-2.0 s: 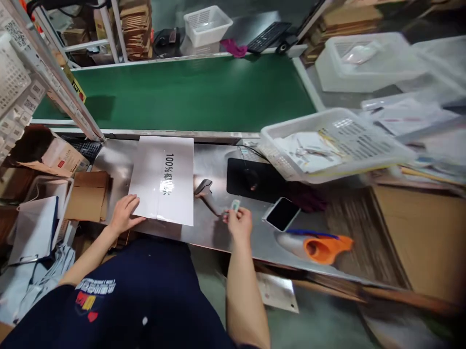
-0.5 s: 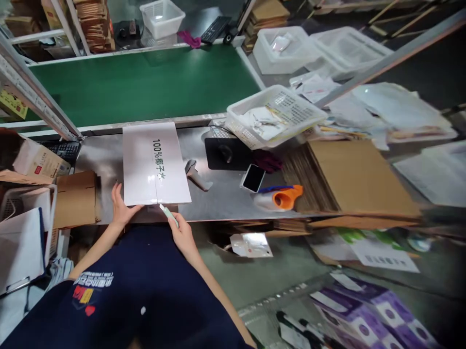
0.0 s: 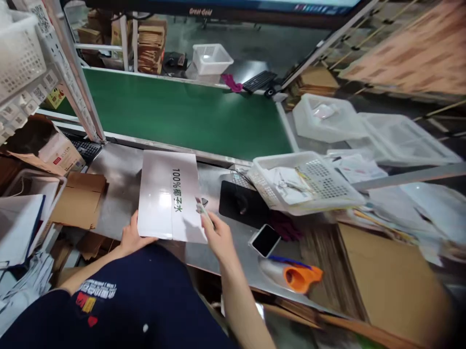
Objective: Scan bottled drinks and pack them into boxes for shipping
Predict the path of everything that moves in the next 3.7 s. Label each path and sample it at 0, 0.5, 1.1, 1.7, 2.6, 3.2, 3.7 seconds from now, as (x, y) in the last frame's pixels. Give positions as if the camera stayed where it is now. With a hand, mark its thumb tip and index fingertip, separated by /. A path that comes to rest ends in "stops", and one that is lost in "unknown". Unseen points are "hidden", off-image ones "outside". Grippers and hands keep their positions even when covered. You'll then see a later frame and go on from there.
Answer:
white coconut water carton: (170, 197) (172, 201) (171, 201) (168, 194) (170, 199) (171, 208) (170, 208)
small pale green utility knife: (202, 209) (178, 159) hidden hidden (199, 163) (171, 152) (173, 146)
left hand: (152, 236)/(137, 209) (158, 241)/(148, 217) (158, 242)/(146, 217) (153, 235)/(139, 210) (149, 239)/(140, 213) (152, 245)/(136, 228) (153, 246)/(138, 234)
right hand: (199, 215)/(195, 216) (174, 158)/(175, 159) (175, 162)/(174, 165) (174, 197)/(173, 195) (193, 160)/(194, 163) (173, 152)/(169, 155) (172, 150)/(167, 153)

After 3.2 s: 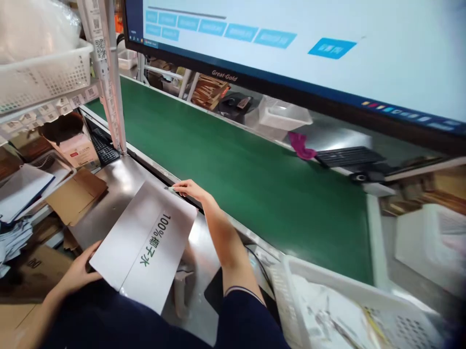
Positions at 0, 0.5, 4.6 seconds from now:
white coconut water carton: (146, 244) (144, 244) (143, 226)
small pale green utility knife: (174, 188) (175, 183) (198, 290)
gray handheld barcode scanner: (182, 284) (182, 284) outside
left hand: (103, 270)/(102, 242) (102, 271)/(101, 249) (150, 242)/(153, 231)
right hand: (174, 190)/(172, 190) (174, 187)/(170, 187) outside

